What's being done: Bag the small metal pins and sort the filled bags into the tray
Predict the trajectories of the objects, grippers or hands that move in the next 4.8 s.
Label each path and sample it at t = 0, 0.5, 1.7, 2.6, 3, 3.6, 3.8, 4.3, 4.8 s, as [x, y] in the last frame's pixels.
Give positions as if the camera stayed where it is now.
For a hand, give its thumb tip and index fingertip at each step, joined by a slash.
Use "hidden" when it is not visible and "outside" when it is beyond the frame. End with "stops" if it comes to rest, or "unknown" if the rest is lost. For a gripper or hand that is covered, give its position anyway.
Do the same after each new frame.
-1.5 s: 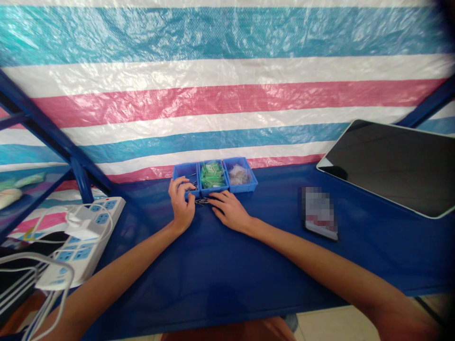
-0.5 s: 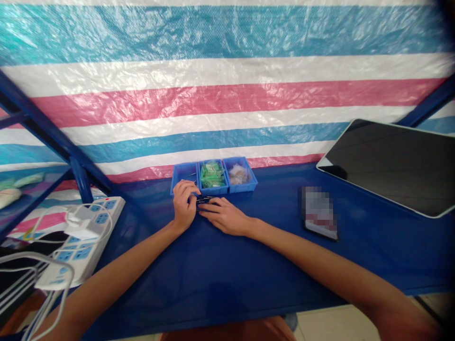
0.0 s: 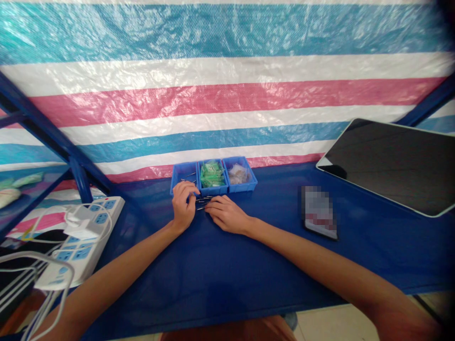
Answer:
bunch of small metal pins: [202, 202] [205, 201] [212, 199] stops
left hand: [193, 193]/[199, 196] [194, 193]/[200, 196] [211, 200]/[215, 198] [210, 198]/[211, 198] [208, 198]/[208, 199] [205, 196]/[207, 192] [204, 197]/[206, 193] [205, 197]/[205, 196] [205, 196]/[207, 193]
right hand: [212, 216]/[203, 213] [212, 211]/[211, 212] [218, 198]/[217, 201] [220, 196]/[217, 198] [219, 197]/[217, 201] [218, 198]/[214, 199] [218, 198]/[214, 200] [219, 198]/[214, 200] [217, 200]/[213, 196]

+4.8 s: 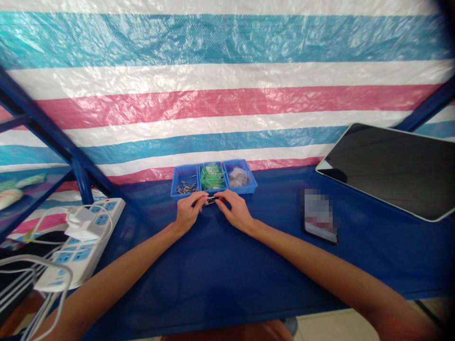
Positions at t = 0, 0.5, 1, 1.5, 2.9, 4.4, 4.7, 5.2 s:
left hand: [206, 198]/[208, 195] [208, 201]/[209, 194] [192, 188]/[191, 180] [198, 192]/[200, 190] [210, 199]/[210, 198] [208, 200]/[209, 200] stops

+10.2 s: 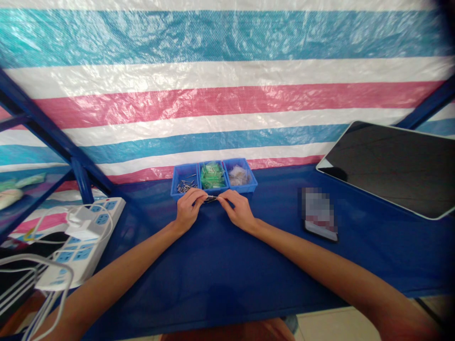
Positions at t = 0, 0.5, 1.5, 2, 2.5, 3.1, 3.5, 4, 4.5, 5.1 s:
left hand: [205, 197]/[208, 197] [205, 197]/[207, 196] [207, 198]/[209, 197] [205, 198]/[207, 195] [207, 199]/[209, 195] [206, 198]/[210, 190] [206, 199]/[210, 196] [205, 199]/[209, 193] [209, 200]/[210, 196] [190, 186]/[191, 182]

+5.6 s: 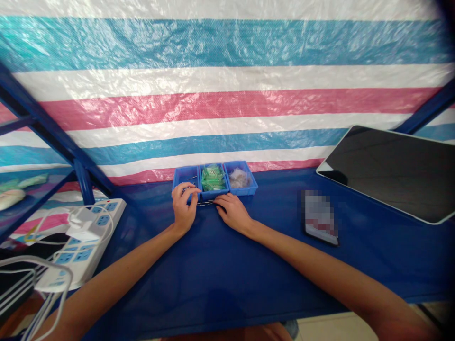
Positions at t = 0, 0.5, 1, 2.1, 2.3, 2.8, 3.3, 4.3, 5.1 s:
bunch of small metal pins: [206, 203] [207, 203] [209, 203] [212, 200] stops
left hand: [196, 192]/[200, 193] [198, 194]/[202, 196] [198, 194]/[203, 197] [206, 197]/[206, 196] [206, 197]/[207, 196] [209, 199]/[209, 198] [207, 198]/[208, 198] [210, 201]/[210, 203] [211, 202]/[211, 198]

